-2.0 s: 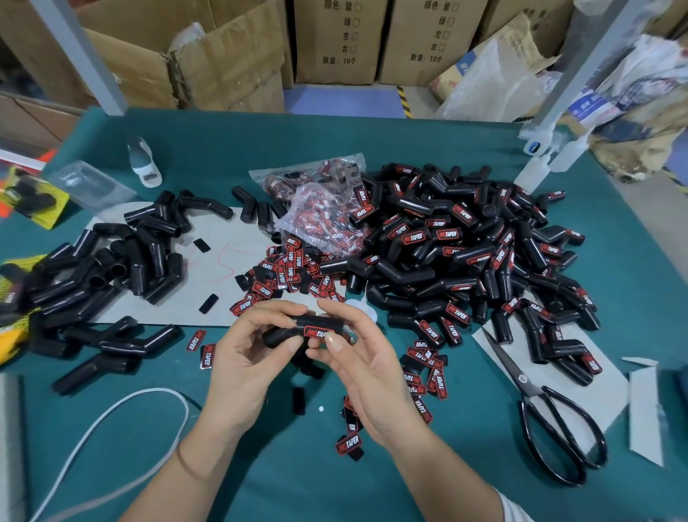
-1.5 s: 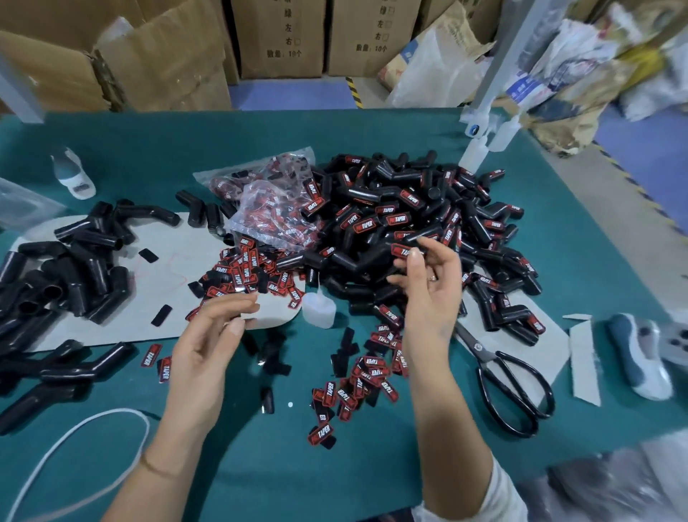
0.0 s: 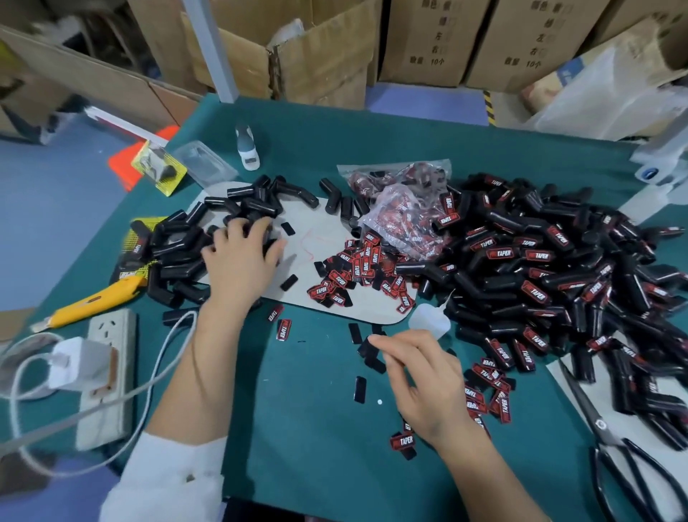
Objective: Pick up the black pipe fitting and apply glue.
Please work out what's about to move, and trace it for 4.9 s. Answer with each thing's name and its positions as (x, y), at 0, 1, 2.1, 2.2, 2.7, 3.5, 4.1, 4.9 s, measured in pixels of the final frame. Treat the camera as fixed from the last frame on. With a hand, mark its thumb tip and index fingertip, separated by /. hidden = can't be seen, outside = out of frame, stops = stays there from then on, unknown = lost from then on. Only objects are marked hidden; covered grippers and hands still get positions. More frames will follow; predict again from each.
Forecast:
black angled pipe fitting: hidden (348, 266) (387, 327) (389, 317) (377, 310) (368, 293) (372, 303) (373, 304)
white glue bottle: (429, 320) (427, 325) (431, 310) (440, 309) (458, 305) (529, 300) (506, 324) (502, 327)
left hand: (280, 243)/(264, 221) (345, 279)/(348, 250) (393, 324)/(401, 315) (387, 318)/(395, 305) (378, 316)/(378, 296) (363, 304)/(368, 270) (372, 307)/(379, 285) (371, 312)/(379, 293)
right hand: (392, 343)/(380, 332) (416, 336)/(428, 319) (433, 314)/(417, 295) (440, 310)/(423, 293) (462, 304)/(443, 285) (529, 303)/(516, 283) (511, 312)/(496, 304) (504, 316)/(492, 309)

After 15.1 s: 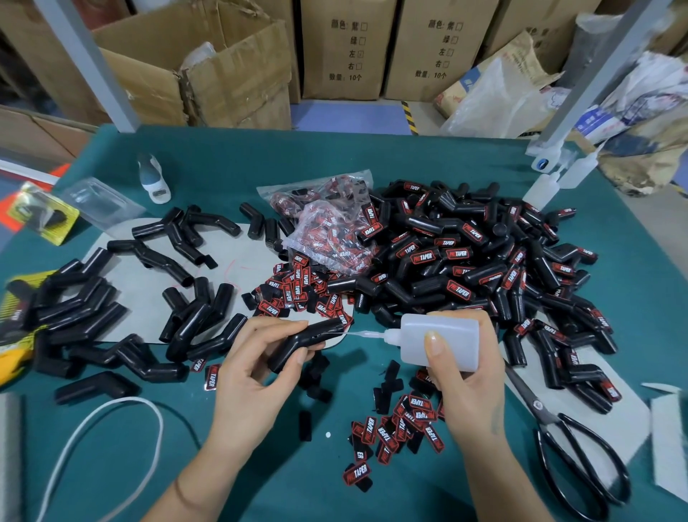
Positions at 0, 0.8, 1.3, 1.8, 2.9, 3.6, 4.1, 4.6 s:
black angled pipe fitting: (302, 337) (301, 337) (301, 337) (299, 336) (297, 335) (294, 324) (337, 359) (345, 371)
white glue bottle: (437, 341) (439, 341) (445, 337) (444, 338) (444, 339) (435, 334) (399, 330) (395, 334)
left hand: (300, 348)/(303, 323) (297, 346)/(301, 323) (298, 346)/(302, 323) (297, 345)/(301, 322) (293, 343)/(297, 320) (289, 340)/(292, 306) (351, 377)/(338, 327) (362, 401)/(346, 341)
right hand: (430, 334)/(433, 324) (434, 333)/(435, 322) (439, 330)/(440, 319) (438, 332)/(439, 319) (437, 331)/(439, 321) (436, 325)/(424, 321) (403, 323)/(390, 352) (397, 325)/(389, 351)

